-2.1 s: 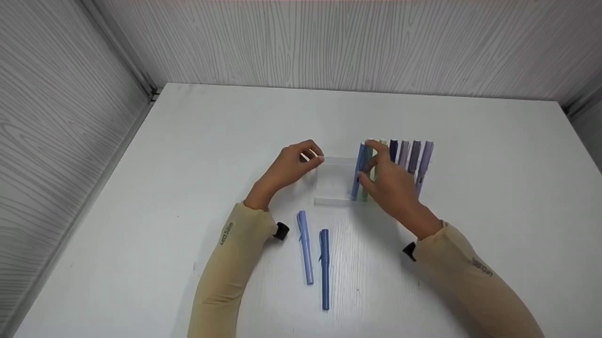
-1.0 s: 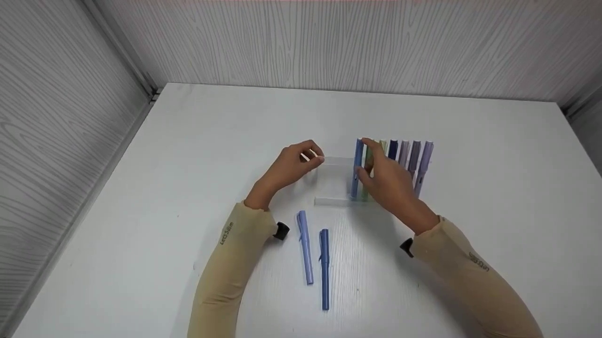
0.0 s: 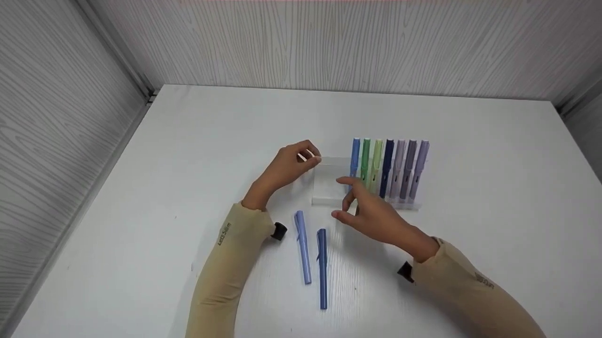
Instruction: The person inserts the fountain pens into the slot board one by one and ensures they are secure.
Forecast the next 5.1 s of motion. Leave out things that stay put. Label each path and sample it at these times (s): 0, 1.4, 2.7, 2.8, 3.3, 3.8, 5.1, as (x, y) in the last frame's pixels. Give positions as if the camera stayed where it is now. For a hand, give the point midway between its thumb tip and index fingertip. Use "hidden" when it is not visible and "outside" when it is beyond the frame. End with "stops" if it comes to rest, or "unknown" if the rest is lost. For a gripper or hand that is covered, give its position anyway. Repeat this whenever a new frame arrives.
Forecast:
dark blue fountain pen: (323, 269) (323, 268) (334, 268) (335, 266) (334, 256) (342, 229) (346, 178)
right hand: (330, 193) (315, 240) (322, 240) (322, 238) (324, 229) (334, 204) (344, 160)

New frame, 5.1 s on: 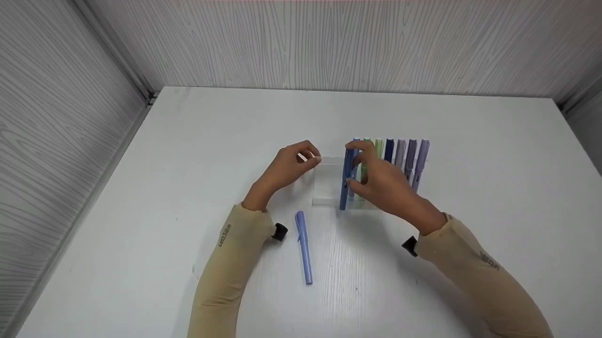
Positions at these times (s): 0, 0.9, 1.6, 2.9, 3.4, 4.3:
dark blue fountain pen: (346, 178) (346, 171) (345, 173) (343, 169) stops
right hand: (344, 160) (344, 154) (344, 157) (344, 145) (343, 147) (322, 181)

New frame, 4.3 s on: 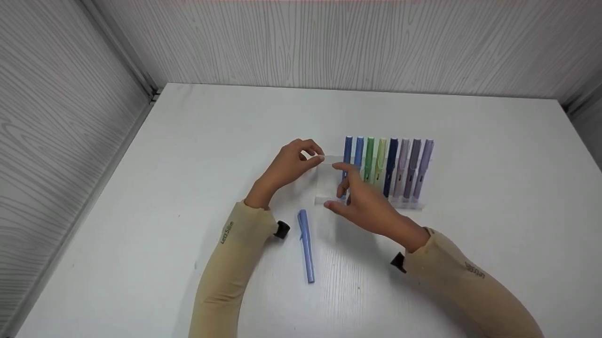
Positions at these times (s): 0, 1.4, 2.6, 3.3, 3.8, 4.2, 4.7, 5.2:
light periwinkle fountain pen: (307, 246) (307, 246) (317, 243) (333, 197) (336, 174) (336, 170) stops
right hand: (325, 180) (295, 222) (305, 214) (327, 172) (332, 154) stops

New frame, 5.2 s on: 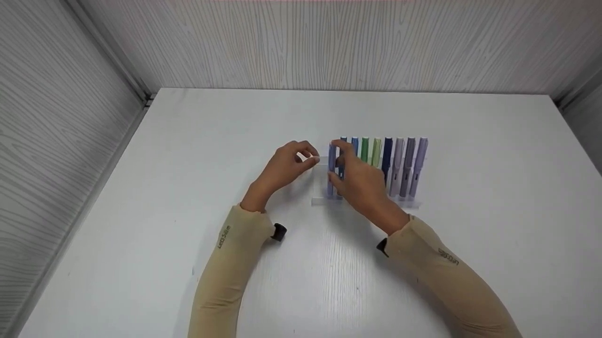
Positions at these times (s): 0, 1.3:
right hand: (327, 153) (343, 142)

